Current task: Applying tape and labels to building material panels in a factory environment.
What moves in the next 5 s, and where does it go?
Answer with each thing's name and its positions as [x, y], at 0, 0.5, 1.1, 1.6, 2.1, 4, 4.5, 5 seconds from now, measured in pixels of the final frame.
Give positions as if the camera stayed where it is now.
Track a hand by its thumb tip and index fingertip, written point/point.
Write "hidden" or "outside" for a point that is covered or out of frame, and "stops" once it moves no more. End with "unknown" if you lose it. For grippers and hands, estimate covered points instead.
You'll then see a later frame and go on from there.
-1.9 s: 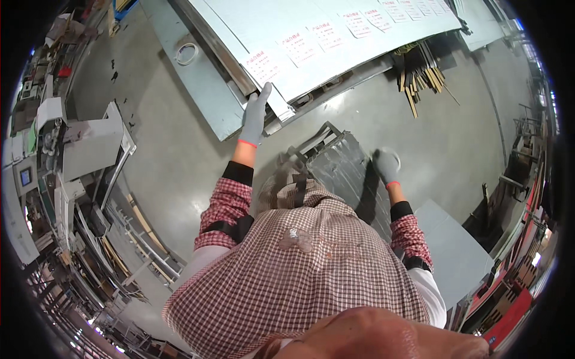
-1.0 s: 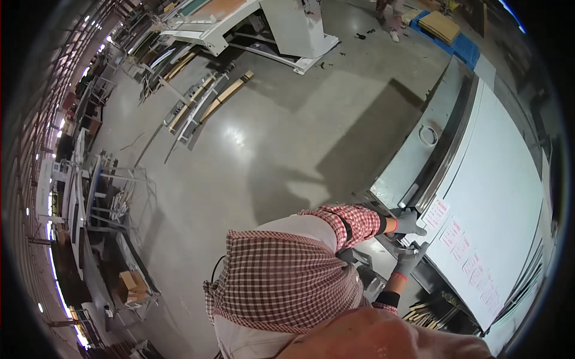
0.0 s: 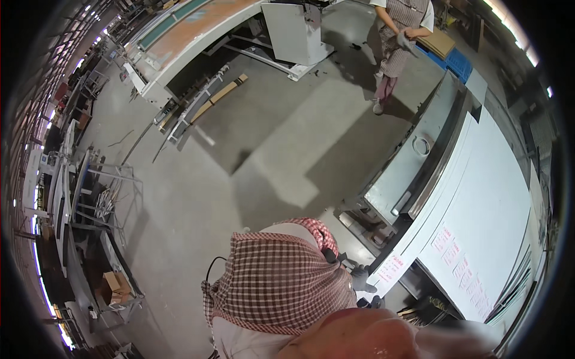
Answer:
white tape roll: [406, 283] [422, 303] [387, 289] [400, 278] [393, 291] [356, 258] [389, 285] [377, 305]
bundle of uneven white panel strips: [429, 211] [433, 233] [433, 233] [433, 233] [433, 233] [399, 258] [386, 267] [368, 288]
left hand: [370, 292]/[364, 273] [292, 131]/[299, 122] [358, 259]/[372, 250] [340, 257]/[345, 259] [380, 284]/[385, 280] [358, 266]/[364, 266] [373, 291]/[383, 283] [351, 300]/[358, 283]
right hand: [359, 273]/[357, 275] [417, 306]/[425, 293] [390, 293]/[390, 279] [390, 276]/[396, 277] [379, 285]/[390, 283] [357, 285]/[388, 285] [386, 288]/[389, 287] [381, 303]/[377, 304]

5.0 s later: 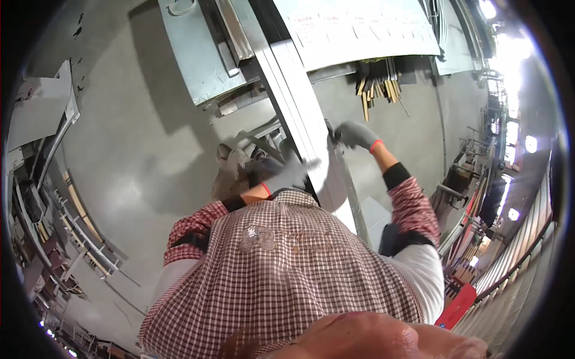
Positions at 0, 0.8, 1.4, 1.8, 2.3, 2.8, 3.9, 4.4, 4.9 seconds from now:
white tape roll: [334, 135] [331, 120] [328, 108] [322, 102] [339, 143] [368, 106] [283, 127] [348, 115] [347, 143]
bundle of uneven white panel strips: [310, 135] [317, 163] [329, 184] [324, 172] [322, 155] [298, 100] [237, 9] [272, 25] [272, 25]
bundle of white panel strips: [305, 25] [305, 25] [305, 25] [305, 25] [305, 25] [305, 25] [305, 25] [305, 25] [303, 10]
flat metal blade: [227, 58] [227, 58] [227, 58] [227, 58] [227, 58] hidden [206, 62] [213, 54] [213, 54]
left hand: [313, 159]/[298, 142] [275, 129]/[275, 126] [314, 123]/[316, 116] [319, 125]/[315, 111] [229, 63]/[213, 42] [220, 64]/[205, 46] [222, 80]/[214, 62] [232, 77]/[227, 69] [293, 63]/[274, 62]
right hand: [334, 130]/[333, 133] [300, 102]/[293, 93] [307, 131]/[319, 107] [329, 104]/[331, 102] [309, 166]/[324, 137] [354, 110]/[370, 95] [283, 128]/[282, 126] [341, 113]/[339, 115] [344, 140]/[344, 145]

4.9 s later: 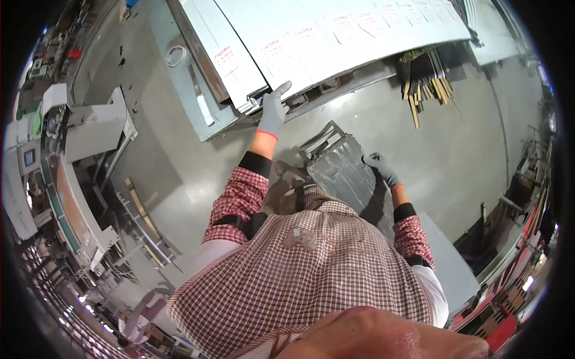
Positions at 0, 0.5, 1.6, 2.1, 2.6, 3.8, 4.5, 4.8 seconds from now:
white tape roll: [369, 161] hidden [360, 121] [305, 165] [357, 134] [334, 165] [290, 162] [352, 132]
bundle of white panel strips: [259, 38] [296, 65] [305, 96] [309, 100] [308, 91] [308, 122] [323, 128] [331, 140]
left hand: [290, 85]/[279, 85] [322, 131]/[317, 124] [286, 152]/[286, 134] [320, 145]/[323, 134] [341, 140]/[340, 136] [304, 178]/[312, 153] [292, 164]/[298, 150] [339, 141]/[338, 132]
right hand: [364, 158]/[368, 162] [398, 199]/[398, 201] [363, 123]/[361, 118] [317, 155]/[336, 125] [360, 133]/[376, 114] [339, 174]/[324, 170] [321, 163]/[340, 130] [342, 143]/[353, 119]

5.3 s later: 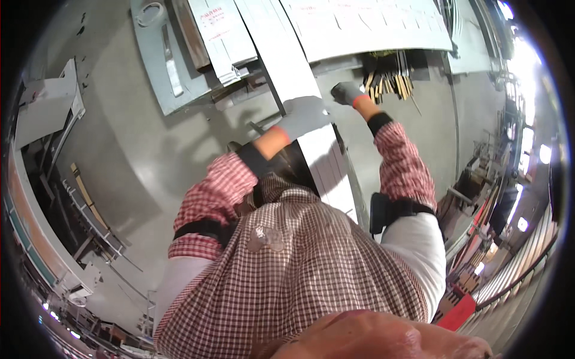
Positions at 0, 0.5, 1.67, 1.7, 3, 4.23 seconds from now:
white tape roll: [338, 93] [335, 116] [290, 134] [316, 135] hidden hidden
bundle of white panel strips: [305, 117] [334, 178] [328, 183] [324, 186] [269, 61] outside
left hand: [326, 115]/[316, 105] [313, 139]/[287, 125] [283, 138]/[288, 128] [298, 134]/[302, 123] unknown
right hand: [334, 94]/[337, 94] [337, 117]/[335, 114] [298, 131]/[318, 97] [302, 130]/[319, 100] [336, 213]/[343, 171] [347, 143]/[346, 148]

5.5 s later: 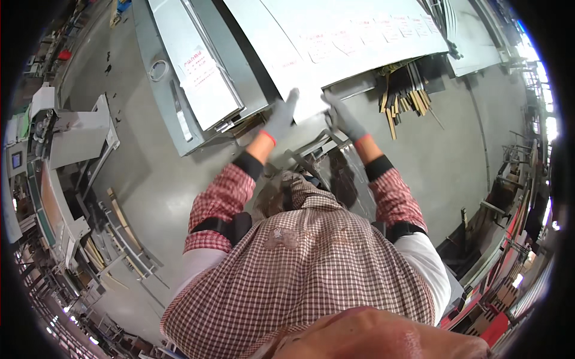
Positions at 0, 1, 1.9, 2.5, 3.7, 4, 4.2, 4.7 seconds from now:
white tape roll: [330, 118] hidden [339, 127] [367, 166] [351, 149] [342, 136] [366, 127] hidden
bundle of white panel strips: [274, 49] [293, 98] [296, 81] [319, 115] [323, 126] [321, 123] [326, 134] [353, 187]
left hand: [298, 92]/[290, 101] [303, 146]/[305, 141] [335, 140]/[333, 131] [333, 172]/[322, 150] [335, 159]/[337, 151] [340, 151]/[334, 136] [343, 147]/[343, 130] [338, 161]/[317, 143]
right hand: [324, 107]/[322, 96] [332, 127]/[327, 120] [337, 137]/[336, 128] [366, 167]/[360, 164] [329, 159]/[348, 129] [342, 144]/[344, 135] [362, 128]/[362, 126] [364, 151]/[364, 147]

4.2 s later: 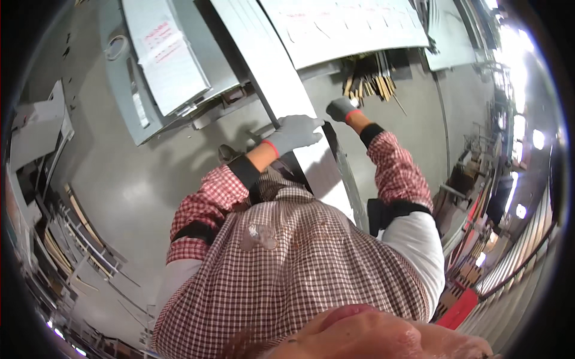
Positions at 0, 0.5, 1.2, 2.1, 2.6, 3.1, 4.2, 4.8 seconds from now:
white tape roll: [333, 109] hidden hidden [316, 128] [321, 106] [395, 133] [351, 125] [327, 95]
bundle of white panel strips: [295, 117] [321, 171] [324, 163] [329, 188] [321, 170] [214, 49] [171, 21] [171, 21]
left hand: [313, 131]/[312, 112] [307, 145]/[283, 125] [274, 125]/[277, 109] [309, 132]/[306, 121] [288, 117]/[264, 99] outside [278, 49]/[258, 41] [284, 40]/[255, 54]
right hand: [329, 110]/[329, 108] [332, 134]/[332, 130] [304, 103]/[302, 98] [325, 127]/[327, 113] [315, 108]/[320, 106] [391, 126]/[389, 121] [341, 131]/[341, 124] [327, 71]/[322, 74]

